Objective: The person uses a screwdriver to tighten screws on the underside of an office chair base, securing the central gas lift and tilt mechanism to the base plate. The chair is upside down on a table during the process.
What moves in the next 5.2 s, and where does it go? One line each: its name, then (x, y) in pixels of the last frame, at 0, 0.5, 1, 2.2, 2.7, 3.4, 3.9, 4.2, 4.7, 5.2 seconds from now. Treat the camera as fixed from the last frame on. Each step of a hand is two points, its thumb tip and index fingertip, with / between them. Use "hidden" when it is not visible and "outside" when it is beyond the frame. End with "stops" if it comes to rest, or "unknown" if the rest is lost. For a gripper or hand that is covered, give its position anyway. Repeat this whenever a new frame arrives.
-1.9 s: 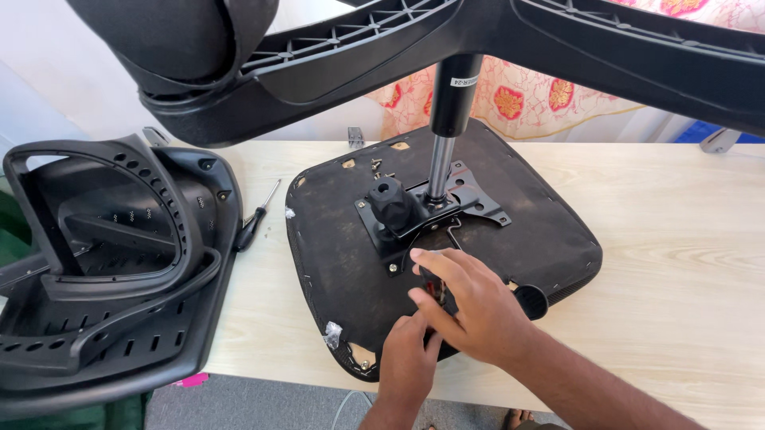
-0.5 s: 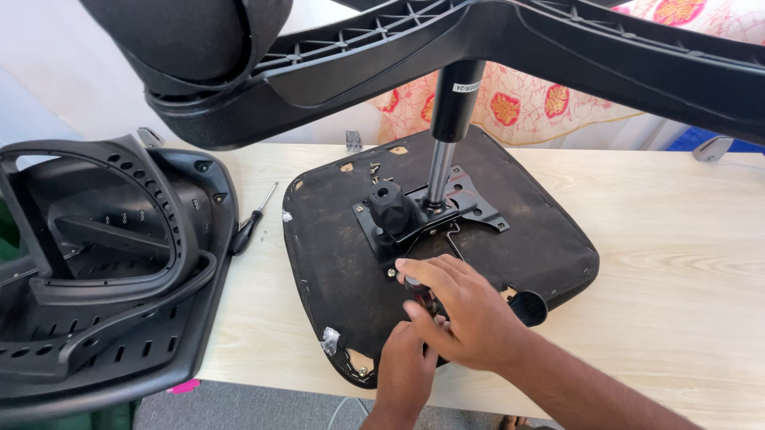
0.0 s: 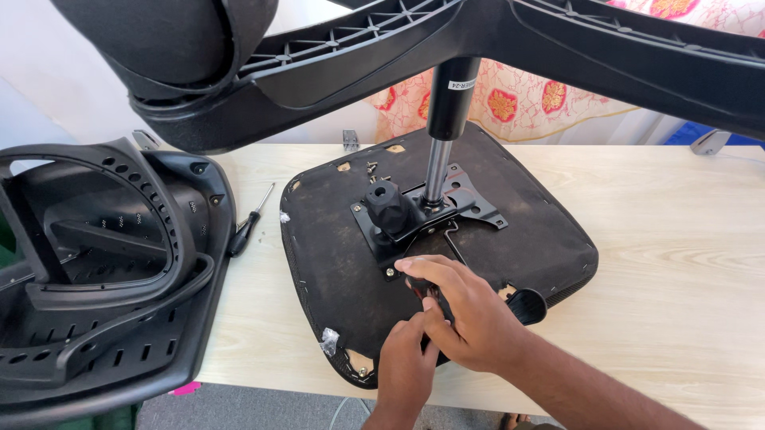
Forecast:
right hand: (421, 300)/(407, 266) (426, 296)/(407, 250) (411, 305)/(404, 257) (415, 304)/(416, 261) (412, 309)/(409, 266) (411, 296)/(416, 251) (405, 293)/(410, 246) (408, 303)/(400, 256) (408, 295)/(404, 262) (407, 299)/(404, 262)

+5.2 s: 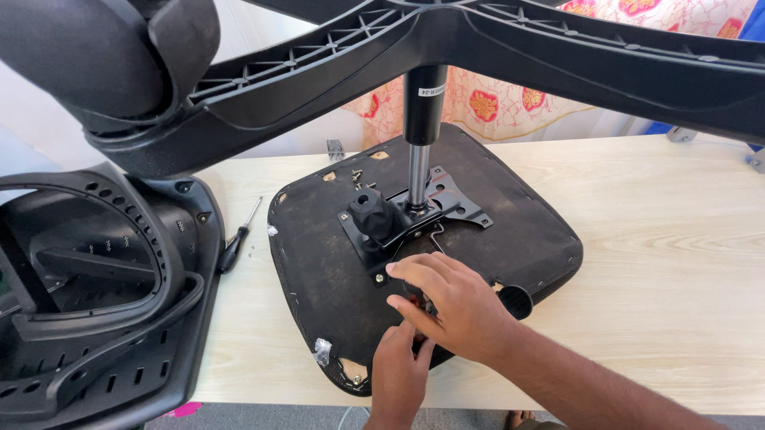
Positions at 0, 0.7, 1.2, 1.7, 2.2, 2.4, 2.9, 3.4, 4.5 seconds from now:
red and black screwdriver: (417, 296) (409, 285) (407, 284) (410, 294) (410, 290) (407, 287) (412, 302) (408, 302) (412, 290)
right hand: (393, 302)/(388, 265) (409, 294)/(393, 260) (398, 295)/(390, 255) (393, 305)/(387, 267) (405, 303)/(389, 260) (395, 299)/(388, 256) (387, 305)/(378, 268) (400, 312)/(383, 274) (402, 299)/(385, 258)

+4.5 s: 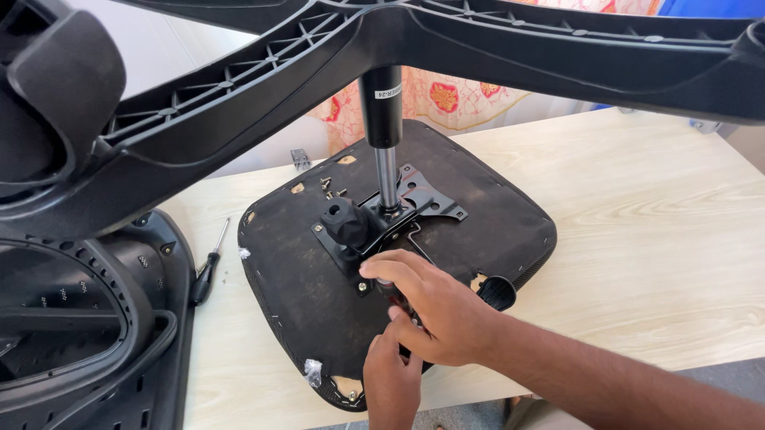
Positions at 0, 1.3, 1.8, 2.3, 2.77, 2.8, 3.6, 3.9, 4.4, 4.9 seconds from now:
red and black screwdriver: (396, 297) (383, 306) (406, 306) (394, 299) (387, 296) (389, 298) (395, 302) (389, 300) (398, 310) (391, 302)
right hand: (387, 308)/(363, 270) (369, 317)/(351, 282) (379, 313)/(370, 273) (396, 316)/(365, 271) (382, 311)/(362, 268) (378, 312)/(362, 269) (371, 308)/(355, 276) (375, 314)/(357, 277) (380, 322)/(362, 282) (394, 313)/(360, 277)

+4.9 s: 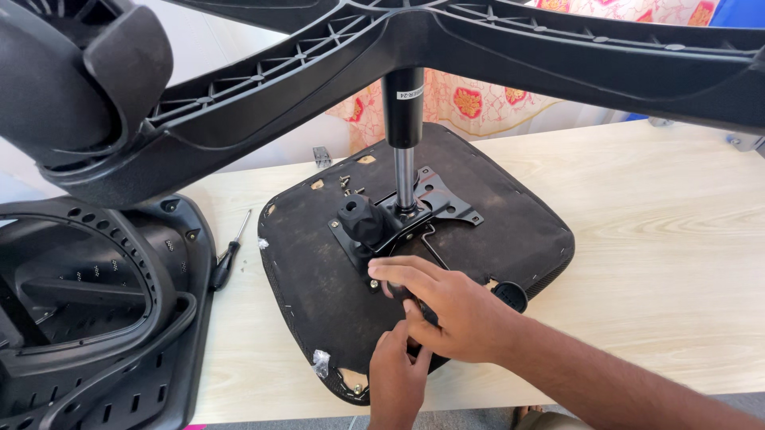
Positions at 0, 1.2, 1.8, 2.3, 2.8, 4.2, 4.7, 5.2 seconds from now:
red and black screwdriver: (404, 297) (406, 292) (410, 303) (414, 300) (405, 302) (422, 311) (412, 306) (410, 300)
right hand: (406, 309)/(375, 271) (399, 310)/(388, 265) (403, 313)/(380, 275) (408, 301)/(389, 262) (394, 314)/(381, 274) (397, 314)/(386, 281) (407, 316)/(384, 275) (407, 307)/(390, 273)

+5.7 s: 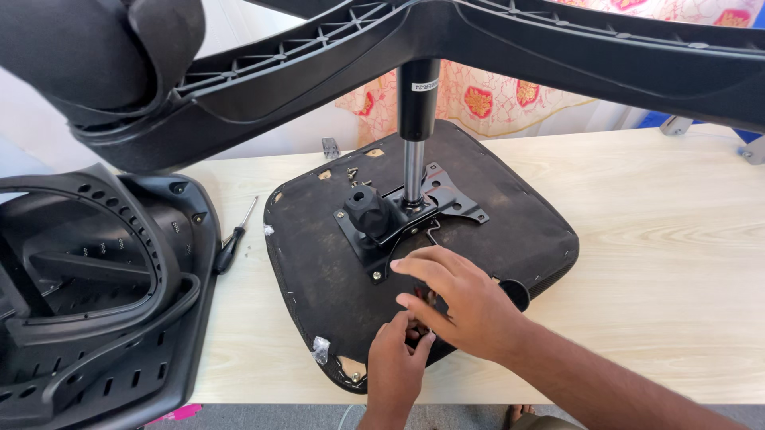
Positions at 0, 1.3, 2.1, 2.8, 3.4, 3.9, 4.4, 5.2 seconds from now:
red and black screwdriver: (424, 295) (411, 289) (428, 291) (417, 280) (421, 281) (414, 279) (417, 282) (411, 291)

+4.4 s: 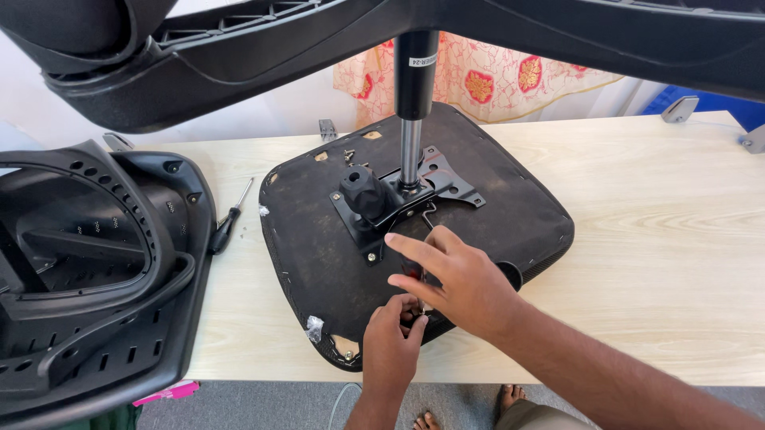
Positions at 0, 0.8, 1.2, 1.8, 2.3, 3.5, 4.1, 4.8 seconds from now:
red and black screwdriver: (414, 270) (406, 278) (414, 274) (446, 265) (475, 246) (478, 249) (474, 256) (536, 271)
small metal screw: (423, 311) (423, 313) (423, 314) (422, 315) (373, 260) hidden hidden hidden
left hand: (426, 319)/(415, 302) (427, 322)/(416, 305) (428, 320)/(417, 303) (419, 323)/(418, 304) (371, 271)/(369, 259) (338, 191)/(337, 183) (327, 188)/(322, 184) (298, 252)/(314, 263)
right hand: (394, 288)/(390, 237) (398, 292)/(381, 250) (388, 282)/(391, 233) (428, 276)/(448, 235) (459, 254)/(483, 204) (457, 256)/(479, 213) (453, 261)/(474, 219) (536, 227)/(540, 210)

